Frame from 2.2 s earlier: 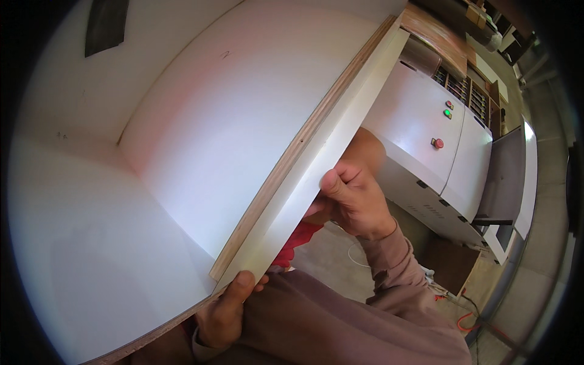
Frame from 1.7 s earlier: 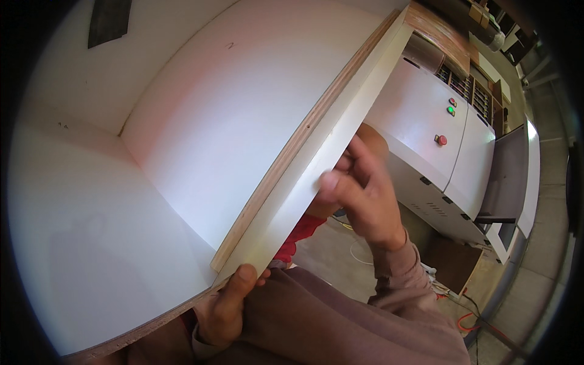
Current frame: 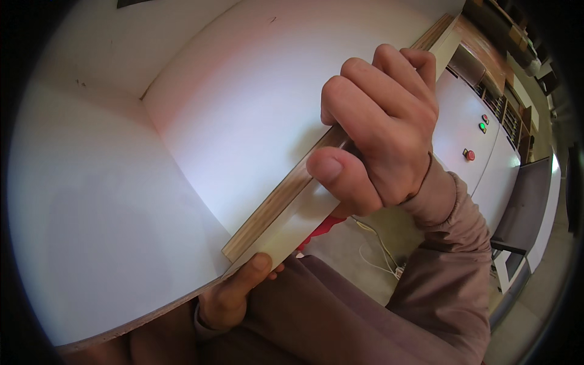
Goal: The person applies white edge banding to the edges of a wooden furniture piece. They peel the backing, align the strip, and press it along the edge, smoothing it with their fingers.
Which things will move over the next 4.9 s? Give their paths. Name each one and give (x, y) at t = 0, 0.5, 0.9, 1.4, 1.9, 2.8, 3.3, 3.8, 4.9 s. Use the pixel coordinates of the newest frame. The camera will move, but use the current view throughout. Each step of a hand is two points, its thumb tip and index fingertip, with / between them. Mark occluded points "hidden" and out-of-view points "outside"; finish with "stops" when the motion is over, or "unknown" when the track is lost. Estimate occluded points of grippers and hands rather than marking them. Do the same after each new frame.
white edge banding strip: (315, 203) (306, 198) (314, 115) (372, 79) (394, 50) (419, 28) (422, 20) (428, 2) outside
left hand: (262, 255)/(267, 238) (218, 266)/(249, 228) (276, 273)/(261, 280) (325, 140)/(333, 118) (322, 119)/(337, 93) (342, 63)/(403, 37) (343, 62)/(406, 32) (394, 28)/(411, 9) (400, 28)/(415, 13)
right hand: (316, 156)/(353, 120) (355, 159)/(356, 63) (480, 79)/(461, 63) (352, 110)/(369, 112) (359, 97)/(374, 89) (396, 51)/(423, 41) (399, 35)/(420, 24) (409, 15)/(437, 1) (415, 14)/(438, 0)

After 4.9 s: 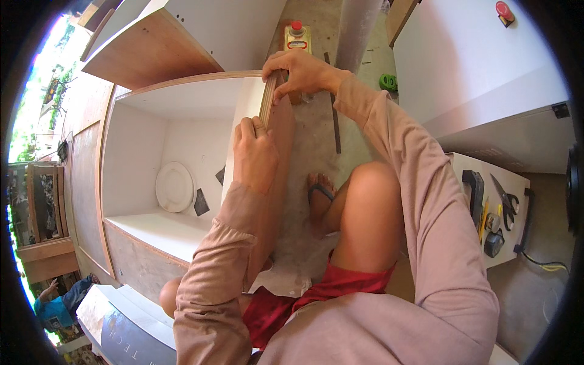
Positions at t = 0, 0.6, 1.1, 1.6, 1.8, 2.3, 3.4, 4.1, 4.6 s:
white edge banding strip: (243, 113) (233, 135) (231, 136) (254, 112) (258, 106) (252, 99) (255, 101) stops
left hand: (270, 131)/(259, 119) (273, 111)/(261, 105) (272, 111)/(262, 99) (271, 106)/(267, 91) (273, 102)/(268, 82) (275, 121)/(264, 92) (278, 123)/(272, 96) (280, 111)/(274, 97) (278, 114)/(275, 97)
right hand: (275, 101)/(264, 77) (261, 77)/(264, 71) (279, 49)/(264, 69) (276, 51)/(262, 73) (282, 61)/(270, 70) (279, 94)/(272, 79) (290, 88)/(276, 81) (291, 84)/(282, 85) (289, 79)/(283, 85)

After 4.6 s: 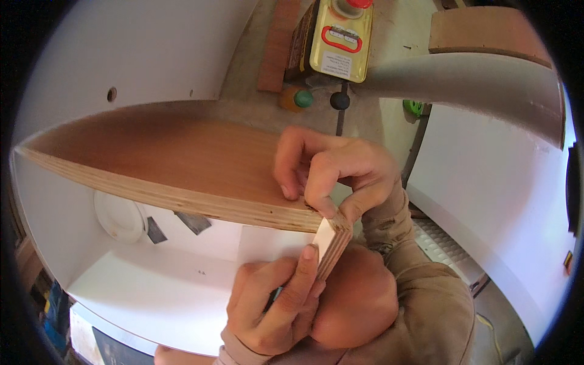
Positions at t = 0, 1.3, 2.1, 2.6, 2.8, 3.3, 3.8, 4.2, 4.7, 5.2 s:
white edge banding strip: (274, 246) (276, 239) (268, 305) (273, 302) (273, 306) (267, 320) (265, 323) (259, 320) (272, 275) (295, 271)
left hand: (312, 280)/(309, 251) (310, 265)/(311, 242) (277, 334)/(268, 330) (292, 333)/(273, 333) (289, 328)/(278, 326) (282, 335)/(275, 333) (266, 337)/(264, 333) (283, 333)/(268, 332) (288, 315)/(261, 311) (282, 311)/(283, 294)
right hand: (357, 248)/(327, 219) (355, 238)/(328, 208) (343, 201)/(339, 190) (362, 179)/(348, 158) (356, 233)/(331, 227) (305, 306)/(284, 316) (281, 315)/(276, 318) (297, 321)/(278, 323) (304, 320)/(284, 321) (372, 307)/(348, 134)

